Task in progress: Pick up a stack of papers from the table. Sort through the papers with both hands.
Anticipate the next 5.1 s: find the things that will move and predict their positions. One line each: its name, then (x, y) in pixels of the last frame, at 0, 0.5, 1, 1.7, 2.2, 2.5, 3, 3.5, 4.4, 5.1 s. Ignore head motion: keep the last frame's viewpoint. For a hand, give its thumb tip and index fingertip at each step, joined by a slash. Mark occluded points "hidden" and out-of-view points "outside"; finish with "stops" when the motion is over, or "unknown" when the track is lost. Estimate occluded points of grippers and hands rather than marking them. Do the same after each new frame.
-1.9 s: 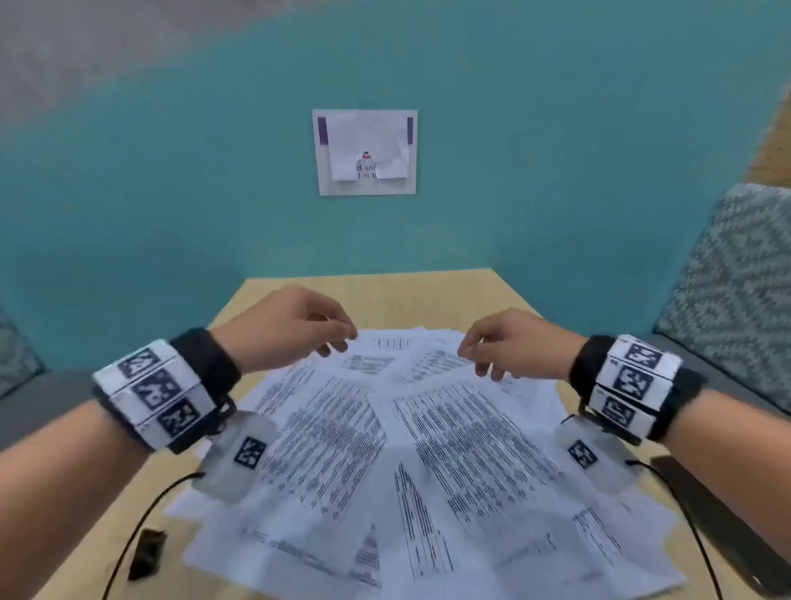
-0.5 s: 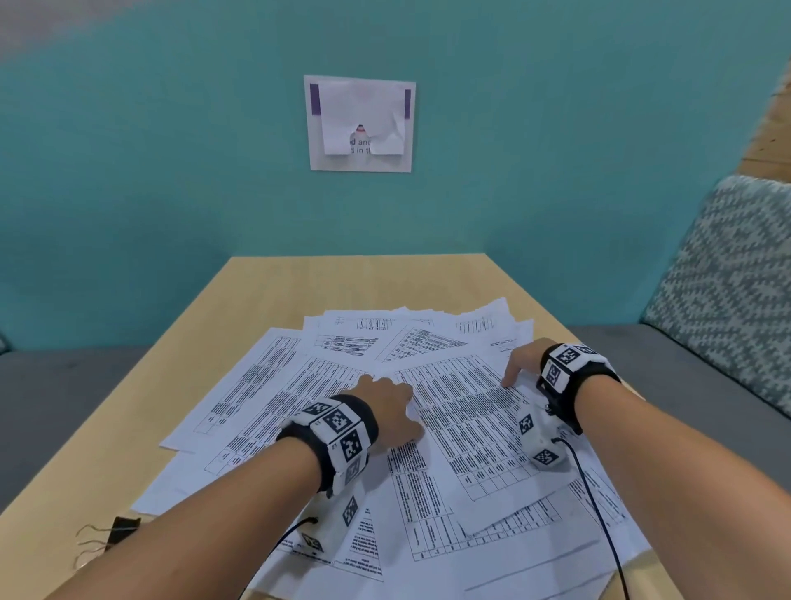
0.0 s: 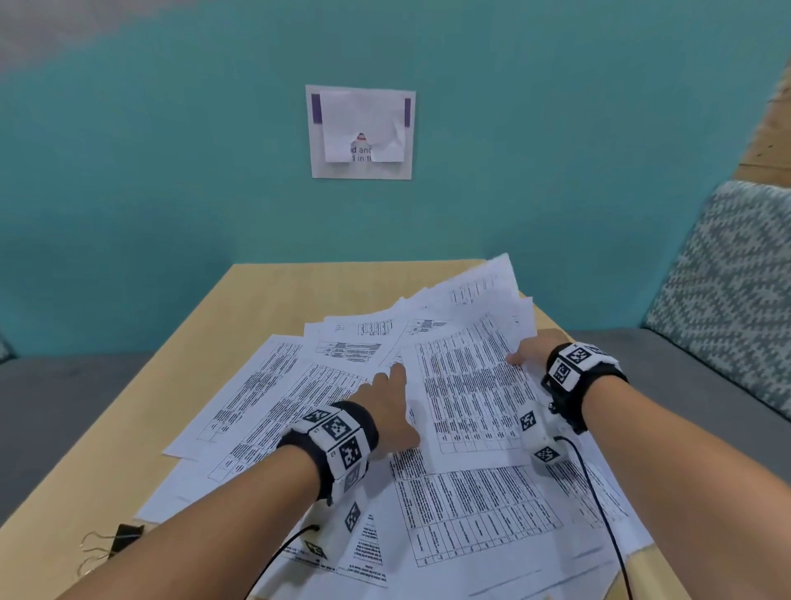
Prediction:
stack of printed papers: (470, 371) (500, 273) (538, 170) (428, 187) (403, 201) (394, 218) (395, 224) (404, 222) (415, 219) (412, 226)
left hand: (412, 438)/(402, 388) (415, 447)/(402, 412) (415, 424)/(403, 412) (354, 246)/(353, 223) (351, 250)/(341, 250) (345, 252)/(331, 276) (349, 242)/(325, 260) (307, 223)/(325, 241) (323, 243)/(319, 242) (336, 266)/(330, 255)
right hand: (505, 340)/(521, 358) (556, 280)/(553, 272) (574, 186)/(613, 205) (470, 223)/(486, 212) (440, 231)/(450, 219) (432, 249)/(445, 248) (428, 258)/(440, 243) (441, 251)/(442, 238) (455, 249)/(459, 233) (446, 261)/(449, 247)

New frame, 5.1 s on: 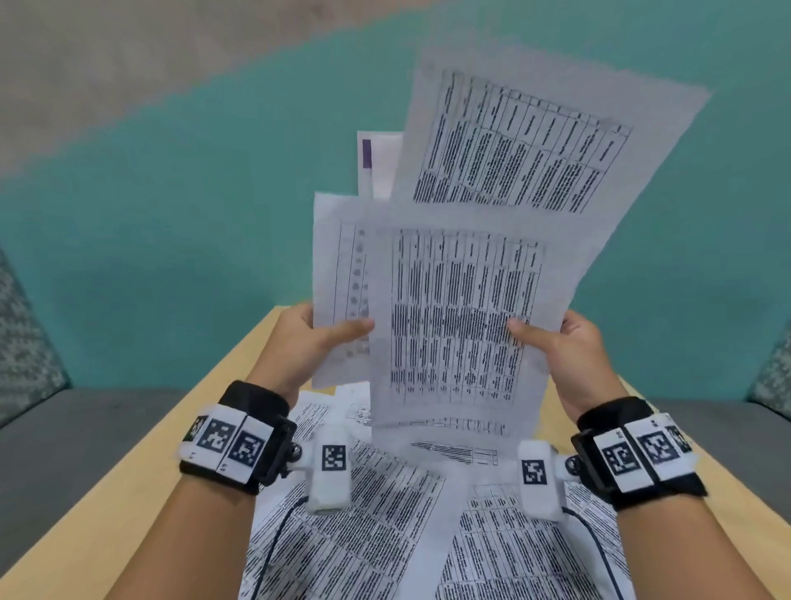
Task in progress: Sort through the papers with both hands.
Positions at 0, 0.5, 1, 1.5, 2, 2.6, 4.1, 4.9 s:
stack of printed papers: (467, 278) (457, 285) (456, 294) (451, 312) (455, 325) (450, 332) (421, 280) (428, 326)
left hand: (371, 323)/(365, 309) (381, 328)/(365, 294) (382, 311)/(372, 296) (384, 333)/(378, 306) (382, 313)/(381, 304) (381, 328)/(380, 314) (354, 312)/(329, 280) (353, 341)/(353, 309)
right hand: (508, 321)/(513, 304) (504, 324)/(504, 307) (504, 320)/(509, 300) (504, 331)/(507, 306) (505, 334)/(514, 307) (501, 341)/(511, 315) (511, 317)/(511, 306) (510, 360)/(509, 331)

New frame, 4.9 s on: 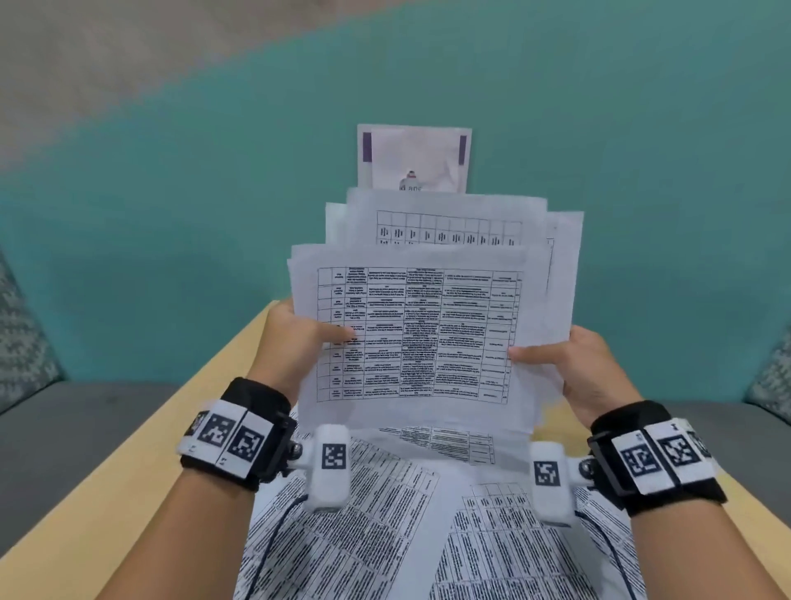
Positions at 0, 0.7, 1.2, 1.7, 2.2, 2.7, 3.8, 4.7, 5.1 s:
stack of printed papers: (426, 322) (428, 349) (424, 354) (424, 355) (426, 352) (426, 357) (416, 332) (428, 331) (431, 318)
left hand: (350, 336)/(350, 303) (358, 356)/(360, 330) (355, 350)/(356, 324) (351, 345)/(353, 322) (354, 343)/(355, 320) (355, 351)/(354, 329) (332, 330)/(327, 302) (266, 308)/(240, 305) (336, 317)/(316, 304)
right hand: (510, 358)/(509, 328) (507, 372)/(501, 342) (506, 359)/(500, 329) (506, 362)/(497, 338) (504, 357)/(498, 328) (503, 365)/(495, 335) (547, 306)/(559, 289) (562, 323)/(572, 303) (540, 335)/(519, 329)

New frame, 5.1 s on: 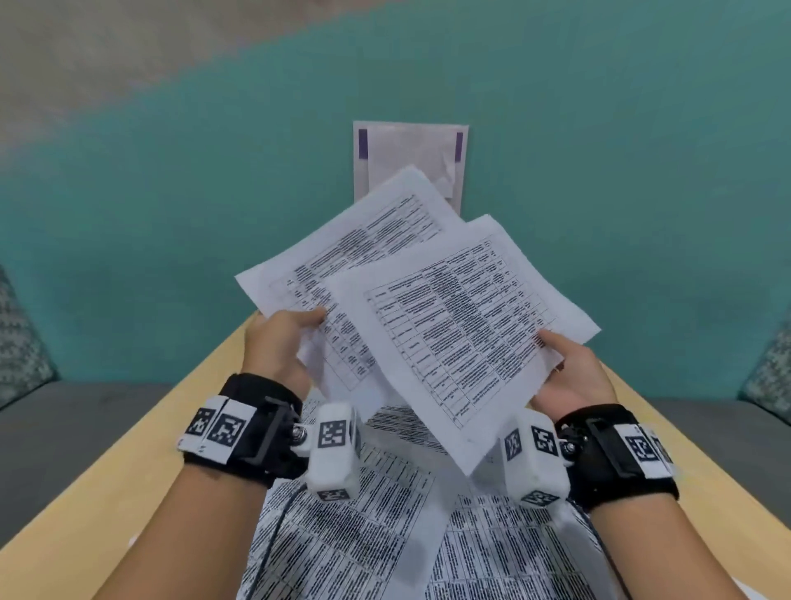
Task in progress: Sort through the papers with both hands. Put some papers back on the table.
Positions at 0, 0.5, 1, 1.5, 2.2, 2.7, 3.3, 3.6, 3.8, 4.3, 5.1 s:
stack of printed papers: (426, 315) (438, 325) (468, 325) (453, 344) (445, 351) (436, 349) (435, 349) (433, 348) (431, 344) (411, 323) (372, 407)
left hand: (330, 315)/(310, 302) (345, 334)/(360, 309) (296, 267)/(344, 284) (379, 314)/(370, 293) (360, 321)/(366, 306) (370, 324)/(373, 301) (377, 346)/(376, 319) (375, 347)/(376, 319) (373, 343)/(376, 316) (356, 331)/(352, 303) (328, 446)/(305, 435)
right hand: (536, 333)/(515, 327) (515, 337)/(502, 329) (538, 324)/(545, 317) (512, 301)/(517, 278) (499, 331)/(498, 296) (496, 337)/(495, 298) (486, 360)/(483, 326) (489, 361)/(480, 330) (491, 356)/(481, 323) (490, 326)/(493, 303) (544, 522)/(587, 487)

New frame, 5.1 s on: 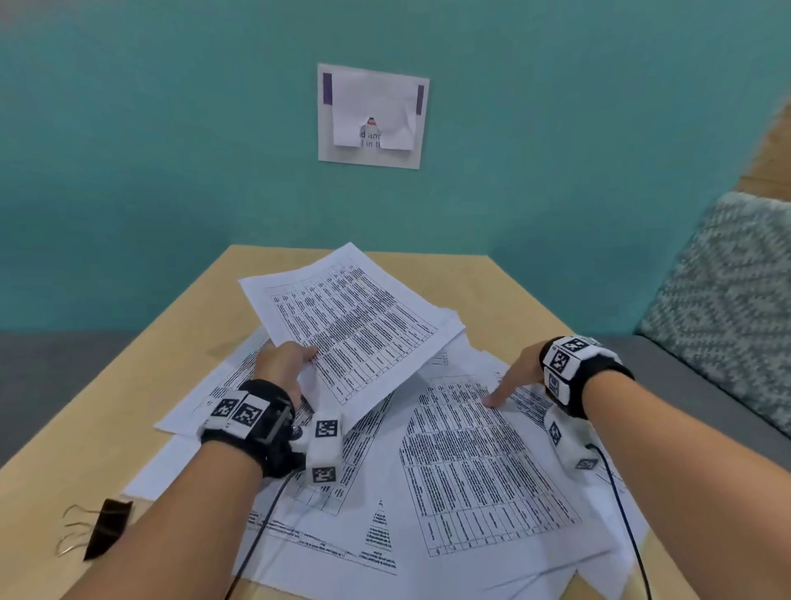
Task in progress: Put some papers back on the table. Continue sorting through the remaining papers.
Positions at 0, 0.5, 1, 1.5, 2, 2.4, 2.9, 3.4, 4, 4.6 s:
stack of printed papers: (351, 325) (347, 328) (347, 330) (351, 331) (355, 336) (359, 340) (333, 348) (351, 352) (378, 255) (387, 258)
loose bunch of printed papers: (476, 464) (475, 457) (466, 401) (479, 333) (568, 220) (562, 173) (420, 310) (409, 357) (397, 255) (398, 261)
left hand: (316, 355)/(293, 351) (316, 356)/(291, 352) (315, 357)/(290, 352) (319, 357)/(304, 352) (319, 360)/(311, 347) (322, 363)/(312, 346) (309, 320)/(301, 330) (353, 343)/(325, 342) (335, 278)/(327, 240) (343, 264)/(342, 246)
right hand: (486, 394)/(517, 375) (482, 399)/(504, 375) (481, 343)/(503, 361) (525, 330)/(523, 335) (600, 261)/(597, 273) (591, 208)/(608, 231) (463, 310)/(483, 317) (469, 326)/(481, 333) (446, 276)/(453, 253) (444, 275)/(447, 254)

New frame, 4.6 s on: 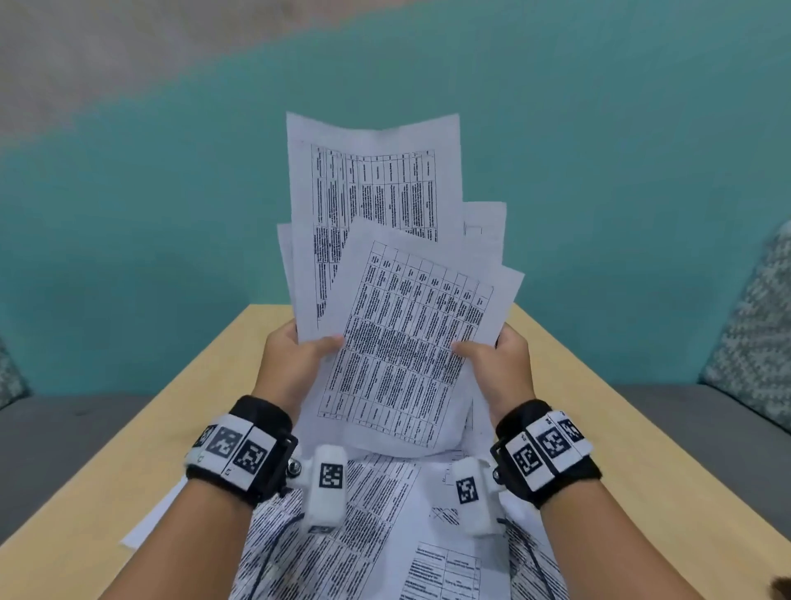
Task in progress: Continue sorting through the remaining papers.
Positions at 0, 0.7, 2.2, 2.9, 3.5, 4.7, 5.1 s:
stack of printed papers: (389, 328) (324, 286) (419, 316) (405, 303) (417, 314) (417, 349) (414, 356)
loose bunch of printed papers: (402, 332) (340, 286) (454, 301) (451, 291) (442, 306) (426, 347) (414, 356)
left hand: (340, 338)/(339, 317) (288, 304)/(248, 303) (306, 325)/(311, 328) (282, 300)/(269, 296) (265, 252)/(298, 276) (334, 354)/(333, 337) (331, 343)/(328, 328)
right hand: (456, 344)/(459, 321) (453, 306)/(467, 321) (517, 325)/(530, 316) (509, 328)/(505, 323) (511, 333)/(506, 325) (489, 347)/(497, 325) (485, 349)/(487, 336)

